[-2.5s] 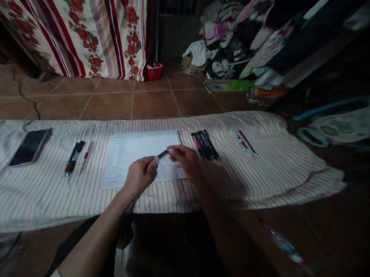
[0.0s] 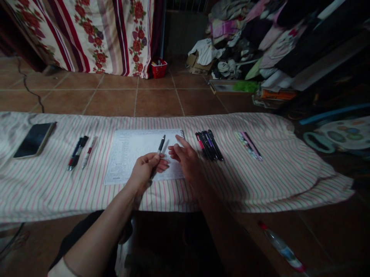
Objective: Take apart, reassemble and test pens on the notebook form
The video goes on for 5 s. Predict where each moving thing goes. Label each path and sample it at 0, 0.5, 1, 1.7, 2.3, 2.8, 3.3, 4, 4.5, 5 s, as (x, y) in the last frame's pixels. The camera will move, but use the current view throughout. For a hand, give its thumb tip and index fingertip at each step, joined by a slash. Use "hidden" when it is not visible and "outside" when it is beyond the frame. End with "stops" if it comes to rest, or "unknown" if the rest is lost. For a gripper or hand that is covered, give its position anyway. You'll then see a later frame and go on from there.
black and clear pen: (158, 156) (149, 154) (149, 153) (151, 151) (175, 141) (171, 130) (164, 124) (166, 126) stops
left hand: (161, 155)/(165, 157) (147, 151)/(152, 148) (149, 152)/(153, 151) (150, 149)/(156, 150) (153, 149)/(157, 146) (158, 156)/(155, 144) stops
right hand: (174, 145)/(174, 137) (150, 176)/(150, 146) (153, 170)/(151, 154) (147, 167)/(155, 138) (173, 135)/(166, 133) (157, 124)/(158, 126) (151, 123)/(153, 126) (154, 125)/(155, 128) stops

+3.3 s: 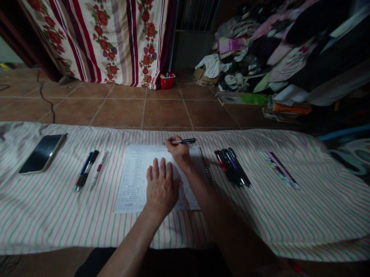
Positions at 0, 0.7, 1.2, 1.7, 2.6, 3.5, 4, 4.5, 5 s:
black and clear pen: (180, 142) (182, 144) (179, 144) (182, 144) (182, 144) (181, 145) (183, 145) (217, 144) (251, 161)
right hand: (166, 140)/(168, 143) (169, 142)/(170, 144) (167, 143)/(168, 145) (169, 142)/(170, 144) (168, 145)/(170, 149) (168, 147)/(170, 150) (169, 144)/(171, 146) (200, 148)/(201, 152) (246, 169)/(252, 174)

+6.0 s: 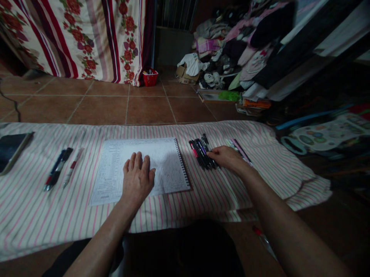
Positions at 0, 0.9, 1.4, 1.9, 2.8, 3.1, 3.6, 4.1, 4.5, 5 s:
black and clear pen: (209, 148) (211, 150) (211, 151) (212, 151) (201, 153) stops
left hand: (151, 169)/(148, 158) (152, 169)/(148, 158) (151, 170)/(148, 158) (151, 170)/(148, 158) (149, 170)/(149, 162) (139, 167)/(139, 162) (85, 167)/(89, 162) (49, 174)/(54, 173) (59, 171)/(58, 173) (61, 172)/(65, 172)
right hand: (208, 153)/(213, 161) (212, 154)/(211, 149) (212, 156)/(212, 156) (212, 156)/(209, 154) (204, 150)/(203, 147) (168, 152)/(166, 149) (131, 175)/(125, 172) (133, 178)/(126, 175) (133, 176)/(126, 173) (138, 172)/(130, 170)

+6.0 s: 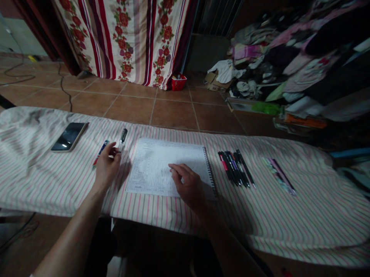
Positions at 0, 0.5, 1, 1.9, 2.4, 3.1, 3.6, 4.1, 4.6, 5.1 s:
black and clear pen with clip: (120, 147) (155, 152) (172, 156) (175, 160) stops
left hand: (121, 153)/(117, 143) (159, 155)/(154, 152) (179, 160)/(174, 156) (184, 162)/(180, 158) (182, 162)/(177, 157) (182, 163)/(178, 159) stops
right hand: (174, 170)/(166, 166) (176, 169)/(171, 164) (189, 160)/(185, 164) (191, 159)/(190, 164) (194, 157)/(189, 162) (191, 161)/(190, 159) (192, 160)/(189, 168) (193, 159)/(189, 167) (190, 163)/(189, 161) (189, 162)/(189, 166)

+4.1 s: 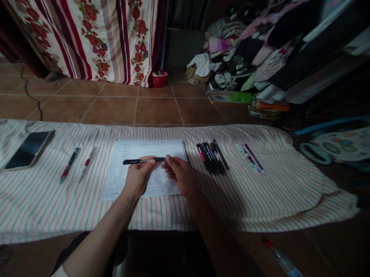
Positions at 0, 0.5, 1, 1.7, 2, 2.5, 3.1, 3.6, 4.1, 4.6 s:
small pen tip cone: hidden hidden hidden hidden hidden (168, 159) (164, 158) (168, 158) (176, 157) (175, 157)
right hand: (166, 155)/(165, 163) (164, 159)/(165, 157) (163, 159)/(164, 162) (163, 159)/(165, 160) (165, 156)/(165, 162) (165, 162)/(166, 157) (165, 158)/(165, 156) (169, 156)/(169, 155) (177, 159)/(173, 157) (179, 161)/(174, 155)

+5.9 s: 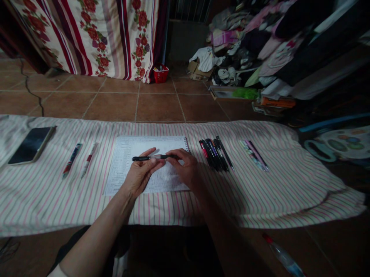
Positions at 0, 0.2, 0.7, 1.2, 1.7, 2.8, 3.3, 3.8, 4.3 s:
black and clear pen with clip: (154, 157) (156, 161) (151, 165) stops
black pen grip sleeve: hidden hidden (164, 157) (161, 158) (162, 158) (186, 148) (180, 152) (177, 152) hidden
left hand: (156, 159)/(155, 150) (146, 157)/(148, 157) (154, 171)/(154, 166) stops
right hand: (168, 158)/(165, 156) (170, 160)/(168, 158) (161, 161)/(161, 151) (155, 160)/(159, 163) (158, 158)/(160, 162) (182, 151)/(184, 145) (180, 154)/(181, 153) (182, 154)/(180, 153) (170, 154)/(168, 157)

